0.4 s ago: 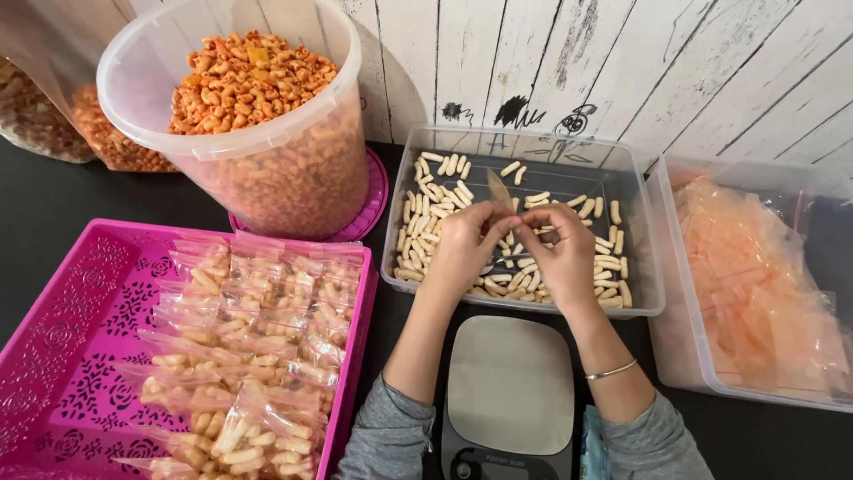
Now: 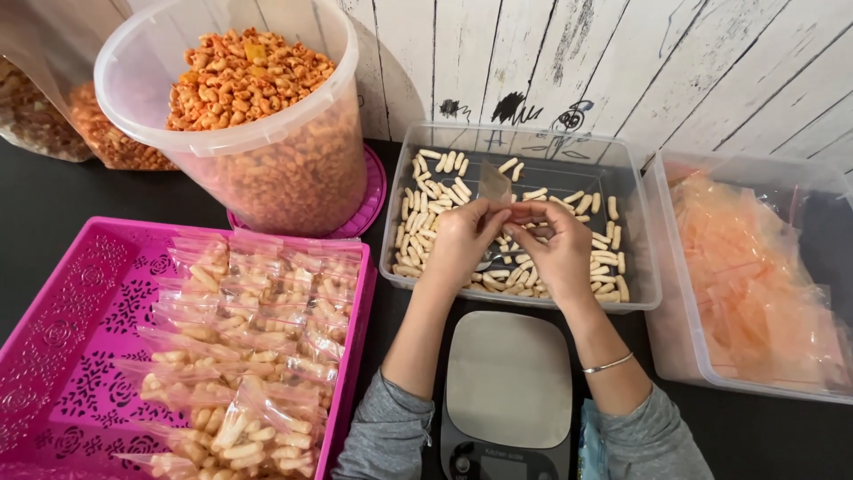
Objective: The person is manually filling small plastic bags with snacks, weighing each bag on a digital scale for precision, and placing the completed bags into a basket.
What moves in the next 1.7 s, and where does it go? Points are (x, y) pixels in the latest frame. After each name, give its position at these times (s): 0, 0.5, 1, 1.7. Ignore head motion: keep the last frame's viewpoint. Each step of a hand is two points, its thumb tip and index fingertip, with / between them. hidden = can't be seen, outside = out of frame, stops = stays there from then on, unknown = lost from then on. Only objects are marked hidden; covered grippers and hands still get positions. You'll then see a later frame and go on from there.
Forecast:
small clear plastic bag: (496, 189) (503, 214) (505, 217) (506, 228)
left hand: (511, 218)/(509, 218) (513, 221)/(502, 225) (531, 246)/(517, 186) (521, 260)/(520, 197)
right hand: (502, 227)/(514, 202) (524, 221)/(530, 210) (514, 222)/(510, 209) (523, 228)/(511, 218)

